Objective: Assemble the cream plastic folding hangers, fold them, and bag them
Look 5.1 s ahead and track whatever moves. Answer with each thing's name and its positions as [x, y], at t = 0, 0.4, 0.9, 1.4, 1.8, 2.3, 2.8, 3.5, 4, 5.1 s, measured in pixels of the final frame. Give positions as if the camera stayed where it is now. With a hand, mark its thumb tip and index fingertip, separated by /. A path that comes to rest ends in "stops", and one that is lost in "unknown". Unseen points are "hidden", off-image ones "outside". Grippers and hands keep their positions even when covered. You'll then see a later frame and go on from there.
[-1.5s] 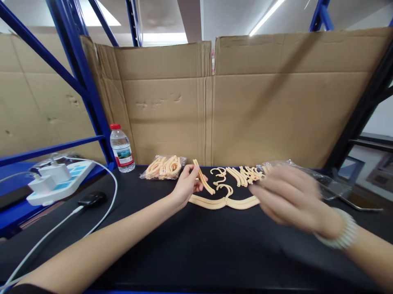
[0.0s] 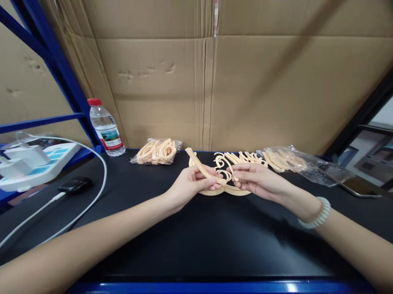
cream plastic hanger arm: [202, 168] [198, 171] [199, 176] [198, 176] [197, 178] [198, 180] [199, 182] [198, 183] [195, 189] [184, 165]
cream plastic hanger hook: [230, 167] [243, 171] [235, 169] [237, 169] [234, 173] [236, 173] [237, 176] [240, 175] [240, 176] [210, 150]
left hand: [219, 181]/[214, 174] [221, 184]/[216, 176] [223, 185]/[219, 179] [226, 186]/[222, 181] [224, 185]/[221, 181] [226, 189]/[221, 188] [229, 193]/[221, 190] [229, 192]/[219, 192] [230, 193]/[217, 194] [207, 167]/[202, 169]
right hand: [232, 174]/[230, 174] [233, 177]/[235, 174] [231, 176]/[230, 180] [231, 178]/[229, 181] [231, 177]/[230, 182] [229, 180]/[231, 185] [229, 183]/[234, 189] [228, 185]/[234, 191] [228, 186]/[233, 192] [241, 168]/[235, 169]

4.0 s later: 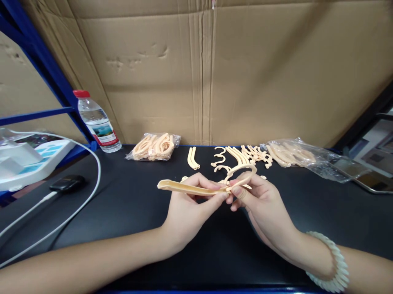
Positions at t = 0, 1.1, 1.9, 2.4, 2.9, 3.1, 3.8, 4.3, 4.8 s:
cream plastic hanger arm: [191, 189] [180, 162] [178, 162] [178, 163] [183, 165] [184, 169] [183, 172] [195, 185] [186, 177]
cream plastic hanger hook: [243, 175] [208, 144] [206, 142] [207, 144] [214, 146] [218, 148] [224, 151] [229, 170] [218, 160]
cream plastic hanger arm: [233, 154] [233, 154] [241, 164] [240, 161] [260, 141] [255, 150] [244, 146] [233, 153] [246, 156]
left hand: [231, 193]/[216, 195] [206, 164]/[200, 166] [202, 162]/[197, 163] [204, 164]/[197, 165] [210, 170]/[206, 166] [213, 173]/[210, 169] [216, 175]/[203, 180] [234, 199]/[228, 192] [225, 184]/[222, 179]
right hand: [229, 186]/[235, 191] [244, 164]/[237, 164] [243, 165]/[239, 171] [244, 168]/[239, 173] [263, 142]/[264, 143] [250, 155]/[245, 144] [238, 163]/[246, 163] [234, 167]/[218, 166] [233, 170]/[226, 169]

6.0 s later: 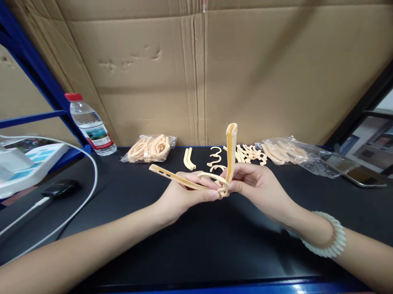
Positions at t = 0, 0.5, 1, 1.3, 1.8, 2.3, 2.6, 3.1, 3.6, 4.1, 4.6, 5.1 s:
cream plastic hanger arm: [182, 181] [178, 184] [181, 180] [180, 167] [199, 183] [201, 183] [203, 183] [203, 183] [204, 183] [199, 183] stops
cream plastic hanger hook: [216, 180] [214, 164] [212, 159] [215, 149] [223, 167] [220, 169] stops
cream plastic hanger arm: [232, 157] [241, 158] [244, 161] [241, 170] [243, 181] stops
left hand: [222, 196]/[224, 190] [220, 187]/[218, 184] [217, 181]/[216, 180] [205, 167]/[204, 165] [197, 191]/[195, 186] [196, 193]/[198, 193] [196, 193]/[200, 192] [197, 192]/[200, 191] [196, 192]/[202, 190] [196, 181]/[196, 180] [184, 162]/[186, 173] [187, 161]/[183, 171]
right hand: [223, 187]/[221, 181] [223, 185]/[225, 181] [226, 173]/[232, 172] [246, 167]/[248, 162] [257, 189]/[255, 189] [257, 187]/[253, 188] [262, 186]/[255, 182] [263, 184]/[252, 175] [266, 186]/[251, 176] [247, 158]/[246, 158] [250, 149]/[251, 153] [250, 148]/[252, 152]

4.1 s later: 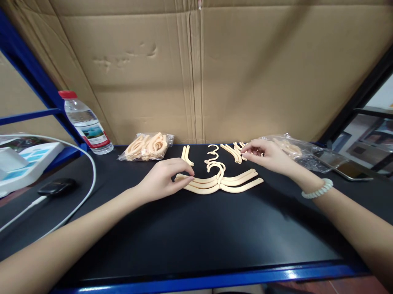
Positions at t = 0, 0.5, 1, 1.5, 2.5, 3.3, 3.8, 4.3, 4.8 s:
cream plastic hanger hook: [213, 149] [213, 149] [213, 149] [213, 149] [213, 149] [213, 149] [213, 149] [211, 148] [209, 139]
left hand: [193, 178]/[193, 177] [181, 159]/[183, 170] [183, 159]/[180, 168] [175, 167]/[172, 168] [172, 170]/[171, 168] [172, 170]/[171, 168] [170, 168]/[169, 168] [172, 167]/[173, 166] [178, 159]/[186, 159]
right hand: [242, 155]/[242, 155] [245, 147]/[247, 151] [245, 146]/[247, 149] [244, 146]/[247, 151] [242, 147]/[246, 152] [236, 156]/[232, 158] [212, 155]/[218, 155] [209, 150]/[215, 148] [211, 144]/[217, 147]

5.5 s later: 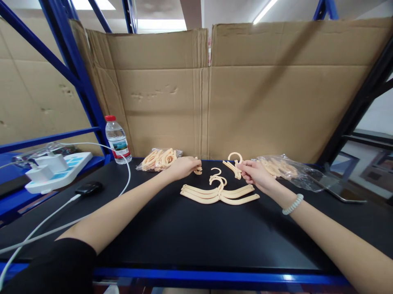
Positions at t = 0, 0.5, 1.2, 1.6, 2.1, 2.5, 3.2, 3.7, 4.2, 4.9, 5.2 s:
cream plastic hanger hook: [236, 158] [234, 156] [229, 160] [228, 173] [225, 174] [224, 167] [227, 174] [226, 175] [226, 176] [229, 172] [224, 168]
cream plastic hanger arm: [196, 165] [196, 158] [198, 160] [197, 161] [197, 168] [198, 177] [200, 178] [201, 176] [202, 177] [197, 173] [198, 177]
left hand: [196, 168]/[199, 171] [205, 174]/[207, 174] [204, 172]/[202, 151] [208, 172]/[207, 169] [214, 182]/[209, 176] [216, 185]/[209, 181] [219, 188]/[213, 186] [218, 187]/[212, 184] [219, 188]/[213, 186] [217, 182]/[209, 181] [221, 185]/[208, 185]
right hand: [234, 165]/[242, 169] [231, 167]/[237, 171] [228, 170]/[232, 174] [224, 178]/[225, 179] [221, 182]/[221, 183] [221, 185]/[221, 185] [222, 185]/[225, 189] [222, 190]/[226, 191] [218, 190]/[224, 191] [224, 181]/[223, 189] [222, 179]/[221, 184]

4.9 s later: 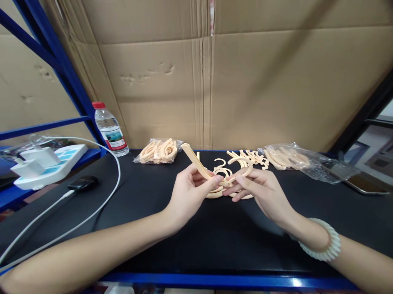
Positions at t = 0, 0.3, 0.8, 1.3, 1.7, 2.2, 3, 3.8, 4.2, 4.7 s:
cream plastic hanger hook: [243, 167] [235, 162] [213, 151] [211, 151] [212, 151] [207, 147] [219, 157] [226, 165] stops
cream plastic hanger arm: [200, 167] [201, 171] [186, 166] [185, 167] [186, 167] [181, 164] [192, 169] [194, 175] stops
cream plastic hanger arm: [233, 155] [233, 155] [233, 155] [234, 163] [235, 164] [239, 159] [235, 150] [237, 156] [239, 159] [234, 161]
left hand: [224, 177]/[214, 176] [228, 180]/[213, 180] [218, 170]/[213, 166] [216, 170]/[212, 165] [217, 170]/[213, 166] [212, 166]/[209, 162] [224, 181]/[221, 177] [227, 190]/[226, 185] [228, 184]/[225, 180] [230, 187]/[225, 184]
right hand: [233, 176]/[230, 185] [230, 173]/[228, 179] [258, 150]/[259, 153] [243, 169]/[239, 170] [240, 168]/[246, 172] [252, 158]/[255, 158] [231, 175]/[229, 174] [228, 182]/[229, 183] [229, 183]/[234, 184] [229, 179]/[232, 172]

